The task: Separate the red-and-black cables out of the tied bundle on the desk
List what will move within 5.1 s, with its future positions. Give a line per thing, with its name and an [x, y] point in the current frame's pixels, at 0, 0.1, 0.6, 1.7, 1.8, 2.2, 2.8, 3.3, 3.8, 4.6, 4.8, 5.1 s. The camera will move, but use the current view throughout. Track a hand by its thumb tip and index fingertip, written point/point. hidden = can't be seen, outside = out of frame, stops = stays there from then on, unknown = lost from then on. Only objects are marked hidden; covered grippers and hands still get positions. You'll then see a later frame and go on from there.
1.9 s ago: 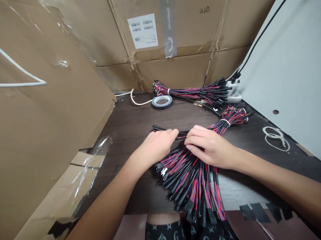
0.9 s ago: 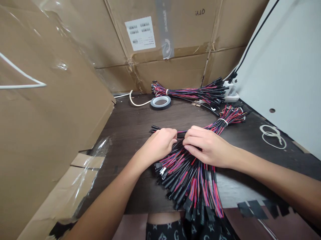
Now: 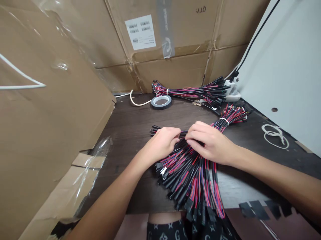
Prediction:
left hand: [176, 139]/[175, 143] [176, 139]/[175, 142] [167, 134]/[168, 138] [177, 138]/[178, 142] [176, 137]/[177, 140] [175, 136]/[179, 140] [176, 135]/[179, 138] [177, 130]/[182, 131] [177, 134]/[181, 134] [176, 136]/[179, 138] [172, 137]/[174, 140] [171, 139]/[173, 142]
right hand: [188, 139]/[186, 143] [190, 134]/[188, 138] [189, 137]/[183, 134] [185, 144]/[189, 148] [185, 144]/[189, 148] [186, 144]/[189, 148] [208, 117]/[208, 122] [215, 122]/[211, 127] [214, 121]/[213, 126] [213, 121]/[213, 127] [214, 121]/[213, 127] [204, 134]/[202, 131]

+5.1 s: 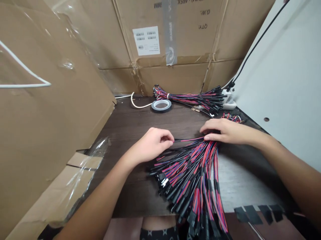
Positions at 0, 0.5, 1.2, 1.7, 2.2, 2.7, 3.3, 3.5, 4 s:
left hand: [171, 141]/[173, 145] [174, 150]/[174, 142] [170, 147]/[169, 149] [180, 156]/[183, 150] [183, 164]/[185, 161] [171, 152]/[173, 151] [189, 166]/[189, 154] [191, 184]/[195, 154] [187, 186]/[195, 156]
right hand: [203, 138]/[201, 136] [195, 141]/[193, 141] [193, 139]/[194, 142] [194, 146]/[191, 146] [204, 152]/[204, 155] [195, 147]/[192, 145] [189, 144]/[189, 143] [189, 144]/[189, 143] [220, 182]/[187, 150]

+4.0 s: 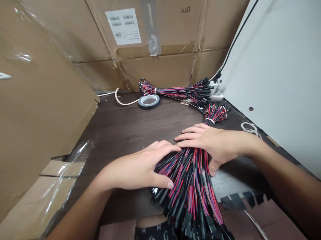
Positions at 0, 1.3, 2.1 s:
tied bundle of red-and-black cables: [194, 159] [174, 138] [169, 131]
left hand: [174, 186]/[182, 153] [150, 154]/[153, 138] [145, 136]/[149, 136]
right hand: [208, 176]/[175, 148] [166, 147]/[172, 134] [188, 133]/[184, 130]

